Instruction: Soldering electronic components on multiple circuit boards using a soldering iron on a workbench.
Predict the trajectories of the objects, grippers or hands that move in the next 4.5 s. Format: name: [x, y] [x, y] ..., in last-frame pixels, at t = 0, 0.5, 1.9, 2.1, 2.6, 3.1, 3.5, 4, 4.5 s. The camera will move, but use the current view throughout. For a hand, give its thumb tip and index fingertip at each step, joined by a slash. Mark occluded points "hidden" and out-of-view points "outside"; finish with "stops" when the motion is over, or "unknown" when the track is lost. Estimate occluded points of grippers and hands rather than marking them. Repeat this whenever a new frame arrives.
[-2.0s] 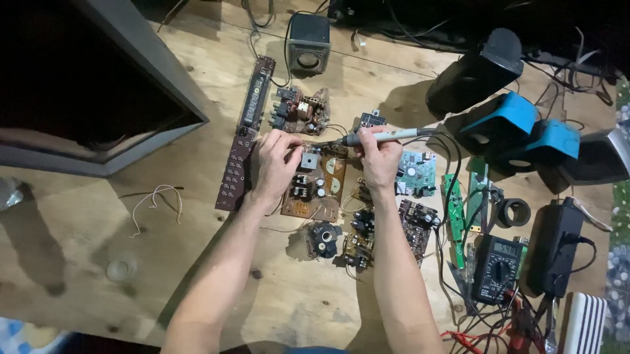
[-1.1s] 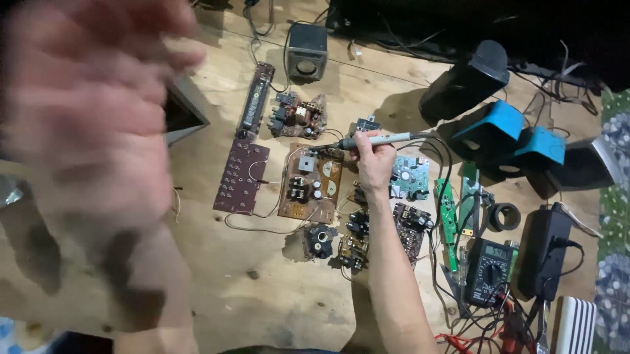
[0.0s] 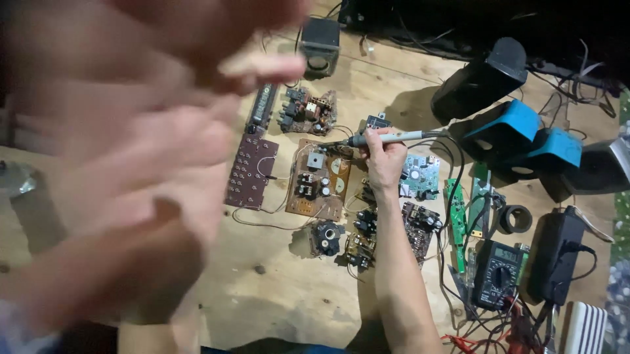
left hand: [154, 206]/[222, 146] [308, 150]/[307, 144] [307, 148]/[307, 146] [308, 148]/[307, 146] [307, 149]/[306, 147] [308, 148]/[307, 146] [313, 148]/[313, 147] [318, 148]/[315, 148] [314, 146]/[309, 146]

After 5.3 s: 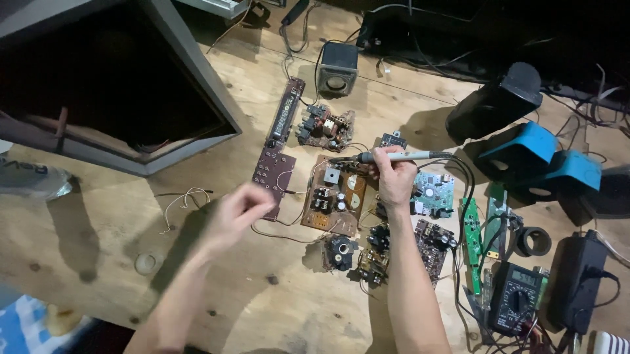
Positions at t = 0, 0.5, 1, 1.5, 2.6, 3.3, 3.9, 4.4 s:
left hand: [270, 206]/[269, 204] [145, 339]/[138, 325] [316, 167]/[320, 165] [325, 163]/[328, 154] stops

